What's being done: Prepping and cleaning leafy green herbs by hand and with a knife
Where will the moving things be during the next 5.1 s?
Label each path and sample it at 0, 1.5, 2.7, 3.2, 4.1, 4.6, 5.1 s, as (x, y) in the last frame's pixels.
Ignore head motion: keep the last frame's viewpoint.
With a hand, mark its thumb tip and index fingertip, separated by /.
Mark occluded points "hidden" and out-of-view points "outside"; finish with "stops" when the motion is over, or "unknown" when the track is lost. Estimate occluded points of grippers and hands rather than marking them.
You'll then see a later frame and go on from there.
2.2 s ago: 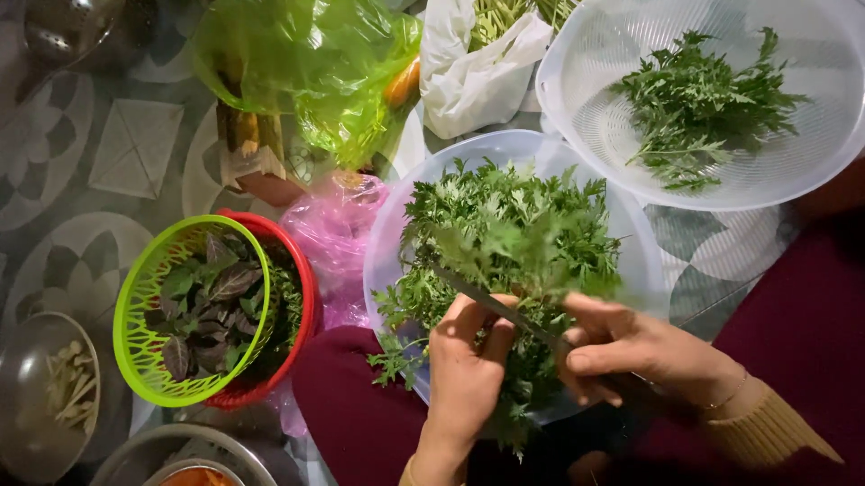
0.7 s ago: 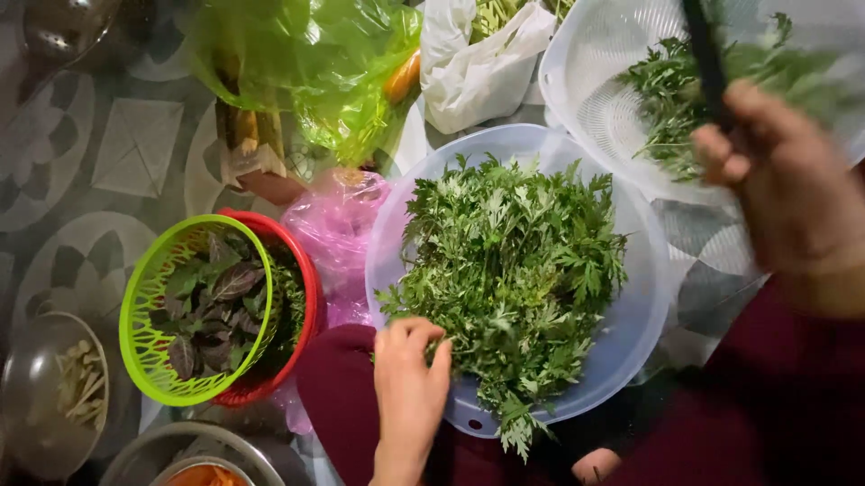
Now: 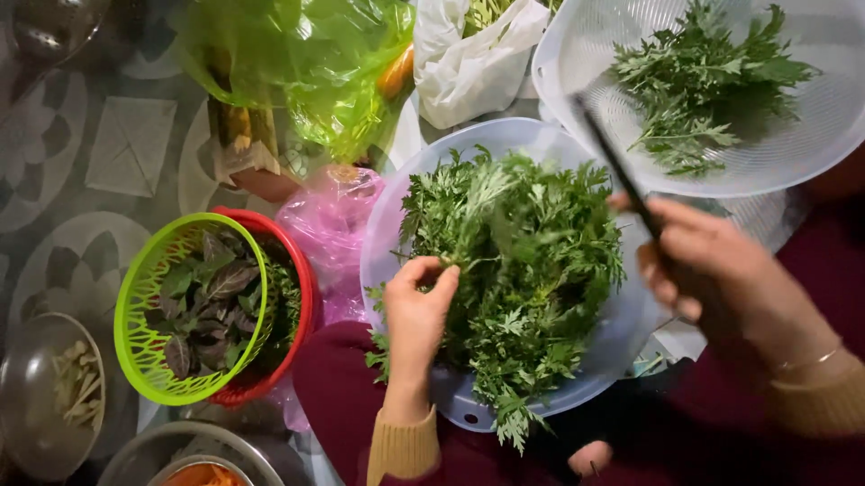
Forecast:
dark-bladed kitchen knife: (649, 223) (724, 121) (540, 293) (557, 318) (688, 158) (558, 337) (558, 337)
green herb sprig: (484, 209) (766, 56) hidden hidden hidden hidden hidden
green herb sprig: hidden (465, 283) (529, 231) (530, 234) (747, 52) hidden hidden
green herb sprig: hidden hidden hidden hidden hidden (511, 243) (565, 257)
left hand: (453, 275)/(449, 271) (406, 291)/(418, 282) (487, 312)/(484, 300) (488, 309)/(495, 298) (527, 313)/(513, 324) (509, 322)/(507, 316) (509, 325)/(506, 314)
right hand: (661, 238)/(610, 206) (743, 84)/(665, 109) (567, 298)/(518, 283) (554, 340)/(502, 282) (712, 124)/(633, 131) (565, 346)/(515, 294) (567, 350)/(545, 334)

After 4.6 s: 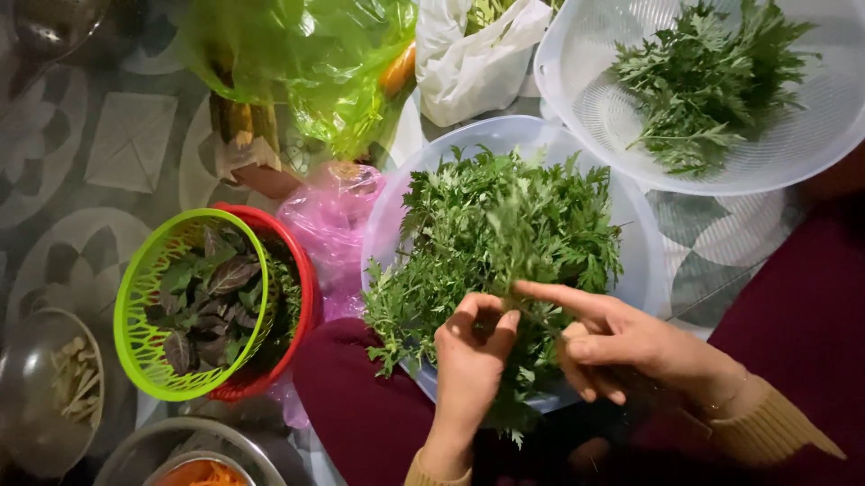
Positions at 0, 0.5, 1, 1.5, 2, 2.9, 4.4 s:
dark-bladed kitchen knife: (561, 337) (561, 338) (569, 340) (595, 300) (694, 169) (616, 195) (580, 287)
large bunch of leafy green herbs: (500, 257) (500, 257) (500, 257) (500, 257) (500, 257) (493, 231) (505, 223)
green herb sprig: (514, 243) (568, 257) (576, 273) (595, 266) (757, 67) hidden hidden
left hand: (512, 322)/(509, 316) (511, 325)/(508, 314) (500, 331)/(505, 319) (515, 330)/(512, 339) (493, 293)/(480, 272) (444, 222)/(401, 235) (454, 271)/(453, 260)
right hand: (569, 347)/(517, 294) (570, 350)/(547, 334) (574, 342)/(531, 306) (580, 287)/(565, 260) (731, 176)/(679, 157) (583, 236)/(621, 130) (586, 263)/(542, 252)

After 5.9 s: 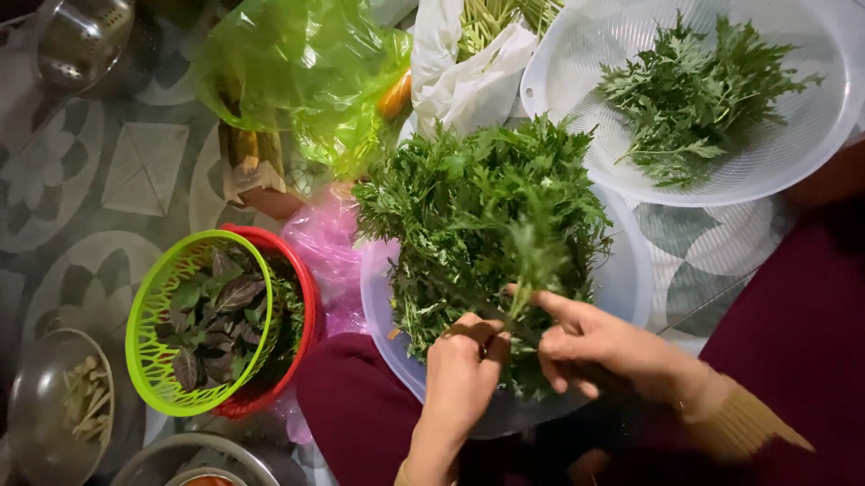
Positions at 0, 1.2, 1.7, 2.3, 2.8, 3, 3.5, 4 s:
dark-bladed kitchen knife: (534, 337) (696, 203) (560, 336) (568, 320) (713, 157) (663, 232) (578, 339) (605, 318)
green herb sprig: hidden (527, 208) (527, 230) (620, 273) (748, 85) hidden hidden hidden
green herb sprig: hidden hidden hidden hidden hidden (529, 223) (569, 238) (588, 240)
left hand: (500, 343)/(502, 336) (522, 275)/(519, 271) (519, 333)/(516, 334) (538, 333)/(534, 327) (539, 279)/(521, 281) (531, 279)/(524, 279) (536, 354)/(538, 354) (535, 345)/(538, 347)
right hand: (545, 348)/(516, 292) (700, 168)/(647, 168) (580, 346)/(525, 307) (586, 336)/(553, 301) (719, 117)/(670, 136) (665, 212)/(607, 206) (588, 332)/(531, 291) (595, 300)/(557, 272)

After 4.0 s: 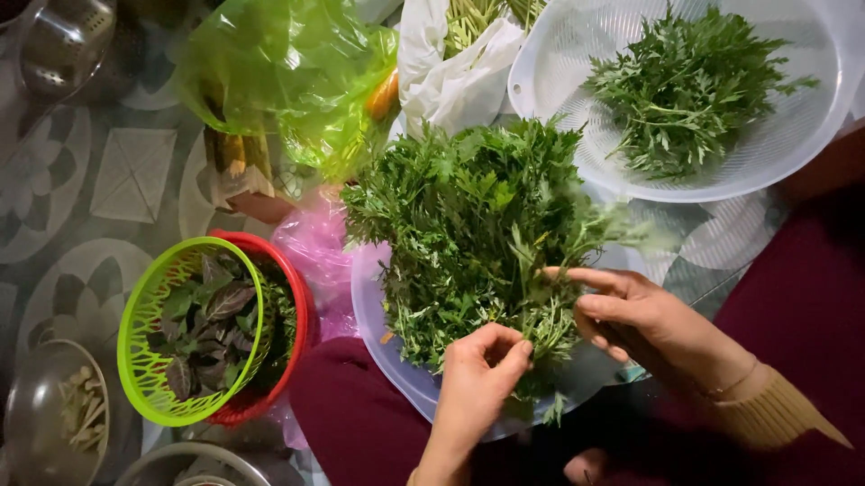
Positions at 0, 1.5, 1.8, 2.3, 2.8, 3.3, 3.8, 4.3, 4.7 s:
dark-bladed kitchen knife: (595, 321) (592, 314) (574, 366) (559, 359) (545, 355) (553, 349) (554, 360) (577, 387) (533, 339)
green herb sprig: hidden (501, 266) (489, 271) (516, 282) (535, 291) (540, 293) (532, 287) (505, 281) (542, 329)
left hand: (526, 350)/(529, 352) (490, 324)/(488, 316) (488, 333)/(485, 321) (489, 338)/(490, 322) (501, 347)/(508, 332) (499, 344)/(504, 329) (489, 342)/(486, 324) (495, 330)/(484, 319) (504, 342)/(500, 323)
right hand: (583, 303)/(545, 276) (607, 323)/(535, 306) (572, 361)/(514, 322) (549, 348)/(535, 350) (545, 355)/(554, 372) (547, 344)/(507, 311) (551, 356)/(525, 348) (568, 378)/(513, 338) (544, 355)/(519, 320)

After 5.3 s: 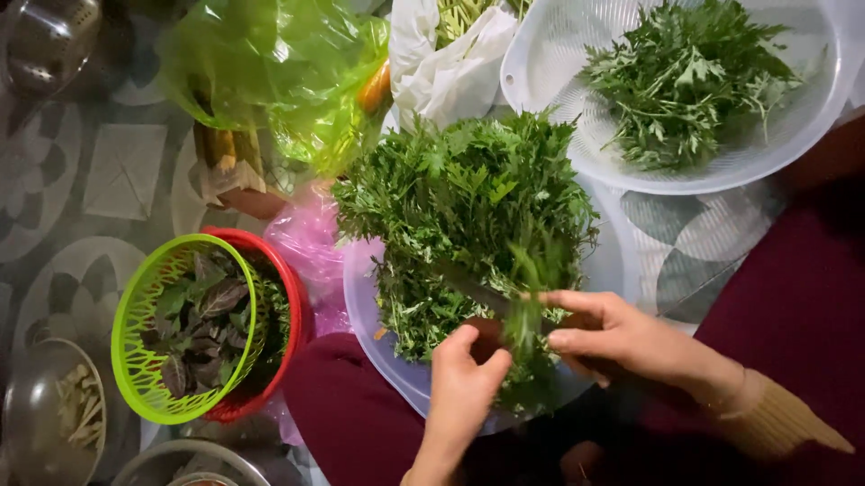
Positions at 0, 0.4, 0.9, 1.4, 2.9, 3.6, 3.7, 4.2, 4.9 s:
dark-bladed kitchen knife: (541, 324) (724, 148) (627, 305) (558, 357) (583, 336) (570, 342) (559, 340) (569, 331) (568, 329)
green herb sprig: hidden hidden (552, 317) (520, 272) hidden hidden hidden hidden hidden
green herb sprig: hidden hidden hidden hidden (535, 244) (514, 240) (529, 241) (528, 243) (564, 252)
left hand: (508, 358)/(511, 342) (481, 350)/(481, 339) (542, 352)/(542, 345) (519, 373)/(522, 361) (520, 309)/(524, 306) (505, 318)/(509, 309) (512, 326)/(519, 312) (507, 320)/(511, 309) (517, 329)/(524, 314)
right hand: (555, 343)/(526, 320) (740, 117)/(685, 124) (636, 297)/(573, 283) (576, 371)/(529, 328) (608, 351)/(548, 300) (583, 350)/(536, 290) (576, 351)/(536, 289) (575, 336)/(528, 293) (570, 337)/(536, 300)

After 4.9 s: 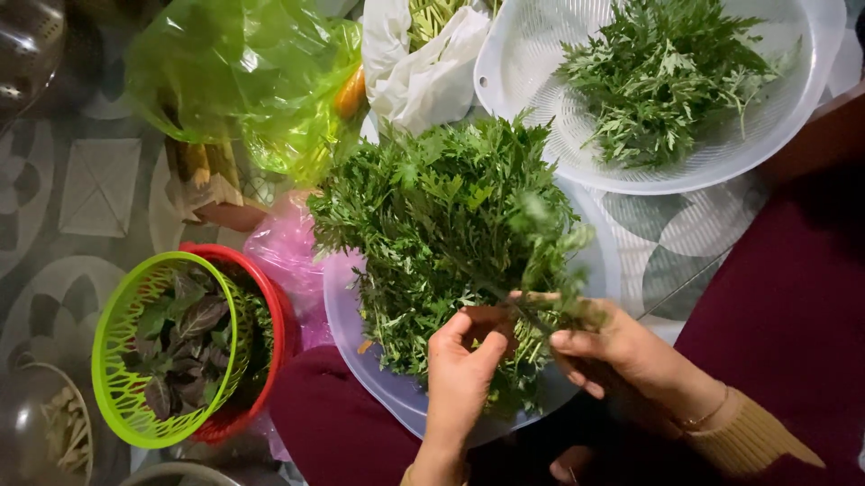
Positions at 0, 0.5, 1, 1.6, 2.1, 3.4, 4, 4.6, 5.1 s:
dark-bladed kitchen knife: (554, 335) (700, 137) (635, 296) (575, 337) (558, 346) (565, 326) (543, 315) (499, 399) hidden
green herb sprig: (547, 257) (706, 41) hidden hidden hidden hidden hidden hidden hidden
green herb sprig: hidden hidden (500, 202) (556, 245) (558, 262) (584, 294) hidden hidden hidden
small green herb sprig: hidden hidden hidden hidden hidden hidden (435, 299) (447, 298) (475, 307)
left hand: (504, 337)/(510, 321) (506, 285)/(502, 276) (501, 294)/(502, 300) (513, 351)/(513, 336) (512, 339)/(519, 306) (482, 327)/(491, 328) (425, 335)/(434, 346) (437, 341)/(440, 332) (482, 362)/(493, 360)
right hand: (557, 343)/(522, 306) (716, 108)/(684, 117) (634, 284)/(575, 251) (580, 340)/(556, 318) (567, 350)/(553, 340) (566, 339)/(531, 279) (563, 315)/(511, 300) (514, 421)/(470, 341) (552, 369)/(500, 328)

